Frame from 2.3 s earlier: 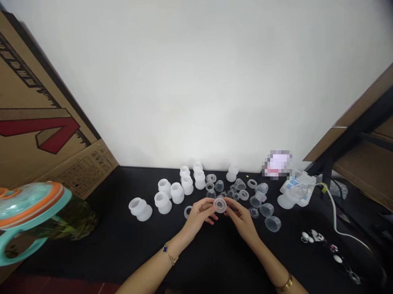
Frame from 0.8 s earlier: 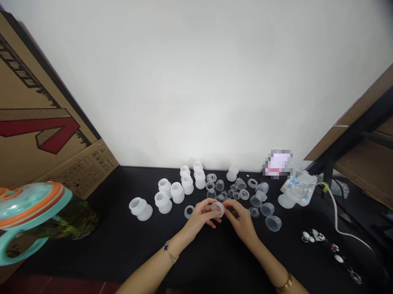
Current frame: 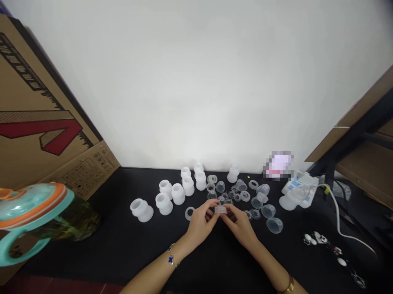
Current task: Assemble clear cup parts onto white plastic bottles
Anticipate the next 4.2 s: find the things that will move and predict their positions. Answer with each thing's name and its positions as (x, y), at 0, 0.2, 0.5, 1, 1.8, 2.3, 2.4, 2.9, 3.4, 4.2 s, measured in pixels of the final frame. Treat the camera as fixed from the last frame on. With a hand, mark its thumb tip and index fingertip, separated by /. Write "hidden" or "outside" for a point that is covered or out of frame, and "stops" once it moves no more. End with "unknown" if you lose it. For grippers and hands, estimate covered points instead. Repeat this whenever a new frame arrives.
left hand: (219, 212)/(220, 202) (219, 213)/(220, 203) (221, 213)/(223, 212) (220, 210)/(220, 216) (220, 211)/(218, 211) stops
right hand: (220, 213)/(219, 209) (221, 212)/(219, 209) (221, 212)/(219, 212) (221, 212)/(219, 218) (219, 213)/(218, 216) (221, 213)/(218, 206) (221, 214)/(218, 206) (221, 213)/(216, 207) (221, 212)/(216, 208) (223, 208)/(217, 212)

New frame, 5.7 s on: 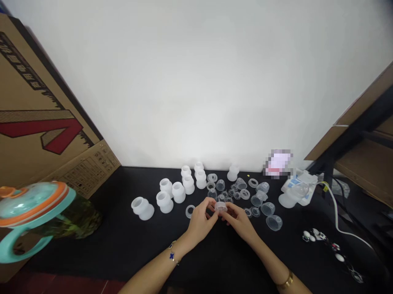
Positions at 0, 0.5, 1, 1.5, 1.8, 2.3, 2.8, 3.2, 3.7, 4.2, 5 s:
left hand: (217, 212)/(219, 206) (216, 212)/(217, 208) (216, 213)/(217, 209) (217, 211)/(220, 208) (217, 211)/(220, 209) (218, 212)/(219, 212) (218, 213)/(217, 215) stops
right hand: (220, 211)/(218, 209) (220, 212)/(217, 210) (220, 213)/(216, 212) (220, 211)/(216, 210) (220, 211)/(217, 212) (220, 212)/(218, 215) (220, 212)/(219, 216) (220, 212)/(221, 218) (220, 212)/(221, 218) (220, 213)/(222, 219) (221, 214)/(224, 220)

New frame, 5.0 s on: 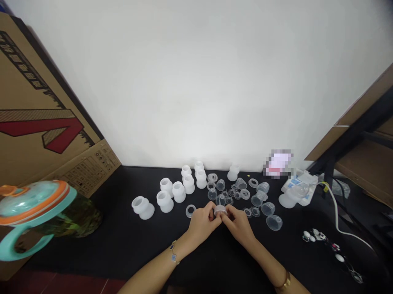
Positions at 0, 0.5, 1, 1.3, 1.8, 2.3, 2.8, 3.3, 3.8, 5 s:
right hand: (221, 213)/(224, 220) (222, 213)/(225, 221) (221, 213)/(226, 221) (221, 213)/(226, 222) (221, 213)/(227, 222) (221, 213)/(226, 222) (220, 212)/(221, 217) (221, 209)/(220, 211) (220, 210)/(219, 208) (221, 211)/(220, 211)

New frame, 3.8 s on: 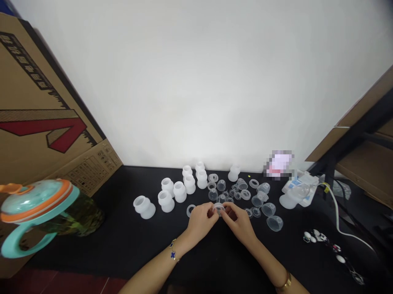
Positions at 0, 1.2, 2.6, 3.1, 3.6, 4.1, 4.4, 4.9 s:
right hand: (221, 210)/(220, 208) (222, 211)/(221, 211) (222, 210)/(221, 210) (222, 212)/(221, 212) (222, 212)/(222, 215) (222, 213)/(223, 217) stops

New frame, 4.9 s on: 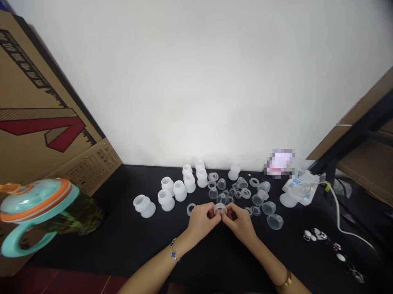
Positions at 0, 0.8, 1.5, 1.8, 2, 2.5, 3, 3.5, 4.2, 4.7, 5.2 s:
left hand: (217, 211)/(213, 219) (217, 212)/(213, 219) (217, 212)/(212, 219) (218, 212)/(213, 220) (217, 212)/(213, 220) (218, 212)/(212, 219) (218, 212)/(213, 220) (218, 211)/(213, 219) (218, 207)/(216, 211) (218, 208)/(217, 214) (218, 209)/(216, 216)
right hand: (222, 212)/(224, 217) (222, 212)/(225, 217) (222, 211)/(225, 217) (222, 211)/(225, 217) (222, 210)/(226, 217) (222, 210)/(226, 217) (222, 211)/(223, 216) (222, 209)/(220, 207) (221, 210)/(221, 215) (222, 209)/(221, 212) (221, 209)/(223, 216)

